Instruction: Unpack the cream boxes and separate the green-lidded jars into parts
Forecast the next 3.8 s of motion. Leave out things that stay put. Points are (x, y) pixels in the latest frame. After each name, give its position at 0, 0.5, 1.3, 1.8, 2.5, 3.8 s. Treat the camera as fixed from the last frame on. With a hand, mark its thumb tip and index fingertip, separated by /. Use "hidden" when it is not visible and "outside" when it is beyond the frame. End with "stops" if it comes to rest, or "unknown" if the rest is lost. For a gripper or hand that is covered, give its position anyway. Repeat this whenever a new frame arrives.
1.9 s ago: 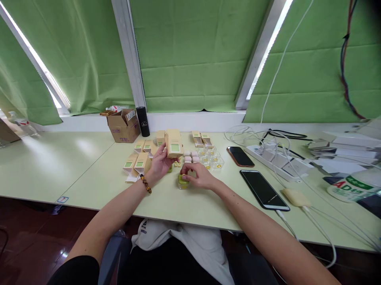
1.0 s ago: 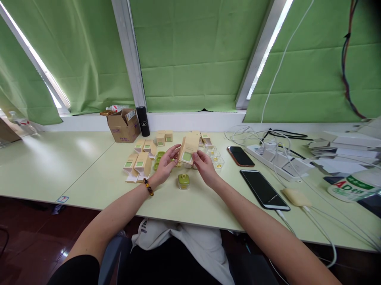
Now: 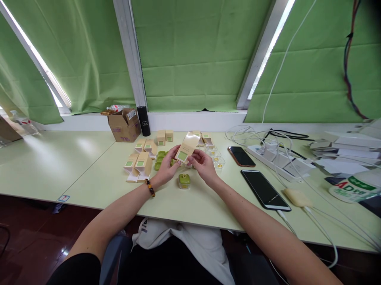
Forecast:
cream cardboard box with green label: (187, 148) (186, 150) (190, 148) (190, 150) (192, 152) (184, 138)
left hand: (183, 160)/(181, 145) (182, 166)/(182, 146) (180, 156)/(180, 147) (186, 161)/(179, 146) (180, 153)/(180, 151) (181, 148)/(178, 151)
right hand: (188, 156)/(189, 152) (189, 154)/(188, 152) (192, 152)/(190, 151) (193, 150)/(190, 151) (192, 151)/(194, 151) (201, 150)/(204, 145)

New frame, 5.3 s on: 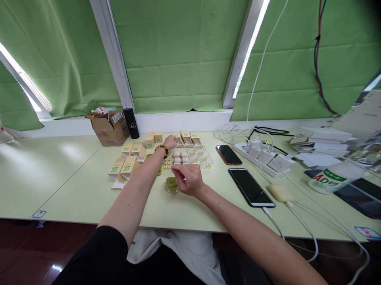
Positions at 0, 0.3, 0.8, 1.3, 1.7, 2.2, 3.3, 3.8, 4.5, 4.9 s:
green jar lid: (171, 183) (171, 183) (172, 182) (167, 166) (167, 164) (172, 156) (170, 160) (168, 163) (169, 165) (164, 162)
clear plastic jar body: (172, 190) (172, 190) (173, 190) (175, 166) (173, 165) (176, 163) (171, 166) (169, 170) (172, 170) (174, 167)
small yellow plastic ring: (171, 182) (171, 182) (172, 181) (164, 161) (163, 158) (172, 152) (170, 156) (168, 161) hidden hidden
left hand: (177, 143)/(177, 138) (173, 141)/(176, 134) (168, 190)/(182, 178) (171, 176)/(174, 161) (170, 171)/(173, 158) (170, 166)/(169, 154) (173, 168)/(169, 154) (172, 171)/(164, 161) (169, 165)/(171, 165) (160, 158)/(160, 159)
right hand: (175, 170)/(171, 172) (184, 160)/(180, 161) (184, 157)/(185, 157) (180, 158)/(181, 159) (176, 160)/(171, 167) (174, 163)/(179, 152) (170, 168)/(175, 156) (167, 171)/(173, 160) (170, 173)/(172, 156) (171, 171)/(173, 154)

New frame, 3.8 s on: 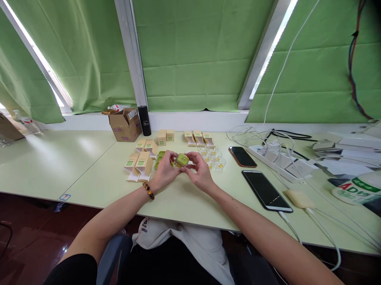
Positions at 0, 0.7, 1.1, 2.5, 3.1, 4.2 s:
green jar lid: (182, 159) (183, 161) (179, 157) (167, 152) (167, 151) (181, 157)
clear plastic jar body: (183, 165) (186, 166) (189, 163) (222, 168) (220, 171) (222, 172)
pale pink jar insert: hidden hidden hidden (172, 150) (172, 150) (185, 157)
left hand: (185, 168)/(177, 158) (182, 162)/(184, 162) (175, 154)/(174, 155) (169, 151)/(166, 150) (168, 151)/(167, 150) (180, 158)/(178, 155)
right hand: (181, 167)/(186, 157) (183, 169)/(186, 153) (184, 167)/(187, 151) (231, 168)/(226, 174) (226, 174)/(224, 172) (179, 163)/(183, 152)

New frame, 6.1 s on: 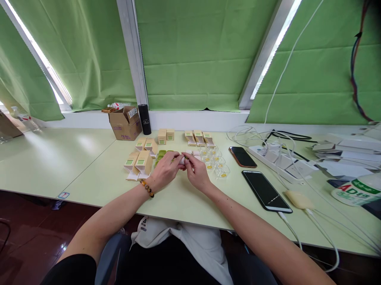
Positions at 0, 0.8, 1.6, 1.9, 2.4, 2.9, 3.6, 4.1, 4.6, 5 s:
green jar lid: (184, 158) (185, 159) (188, 154) (190, 152) (200, 146) (196, 148) (186, 155) (185, 157) stops
pale pink jar insert: (182, 160) (180, 158) (169, 147) (167, 146) (181, 158) (183, 163) (187, 172) stops
left hand: (182, 164)/(186, 156) (179, 162)/(183, 154) (170, 149)/(170, 145) (164, 143)/(169, 145) (184, 159)/(181, 153) (192, 174)/(190, 171) (181, 159)/(183, 152) (180, 159)/(181, 168) (180, 159)/(180, 168) (179, 161)/(180, 152)
right hand: (185, 160)/(180, 153) (181, 163)/(180, 153) (187, 158)/(188, 149) (189, 155)/(192, 147) (199, 148)/(202, 142) (196, 151)/(198, 144) (187, 160)/(192, 152) (182, 164)/(186, 152) stops

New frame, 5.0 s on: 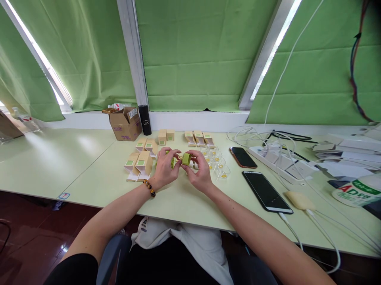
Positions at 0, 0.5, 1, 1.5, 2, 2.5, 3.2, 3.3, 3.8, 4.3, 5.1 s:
left hand: (179, 161)/(181, 153) (181, 160)/(182, 155) (181, 160)/(182, 160) (184, 160)/(181, 162) (183, 160)/(181, 159) (184, 163)/(185, 151) (184, 163)/(184, 154) (185, 164)/(186, 155) (186, 165)/(188, 156) (185, 164)/(187, 156) (183, 162)/(185, 155)
right hand: (184, 164)/(186, 154) (184, 164)/(187, 153) (183, 165)/(186, 154) (183, 165)/(184, 154) (184, 164)/(185, 151) (185, 164)/(189, 148) (190, 161)/(185, 157) (190, 160)/(185, 158) (190, 160)/(185, 161) (189, 160)/(186, 163) (189, 162)/(186, 165)

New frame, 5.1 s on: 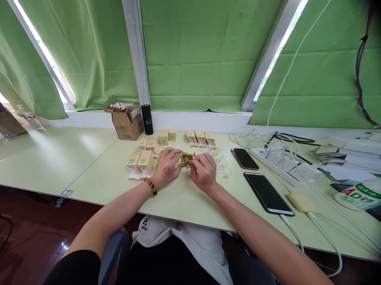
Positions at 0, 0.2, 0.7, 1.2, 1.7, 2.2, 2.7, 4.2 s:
green jar lid: (186, 158) (184, 157) (175, 147) (173, 146) (173, 145) (172, 168) (170, 174) (170, 173)
pale pink jar insert: (189, 173) (189, 173) (189, 173) (189, 173) (189, 173) (191, 171) (198, 172) (200, 172)
small yellow plastic ring: (187, 160) (186, 160) (185, 163) (183, 167) (182, 170) stops
left hand: (185, 162)/(187, 154) (182, 160)/(185, 152) (176, 149)/(173, 146) (169, 143)/(172, 151) (170, 143)/(171, 150) (173, 172)/(169, 175) (169, 179)/(164, 184) (165, 176)/(164, 180)
right hand: (190, 162)/(187, 165) (190, 163)/(186, 166) (187, 164)/(184, 167) (184, 168)/(183, 171) (192, 161)/(191, 164) (192, 174)/(194, 168) (203, 172)/(202, 169) (206, 173)/(203, 171)

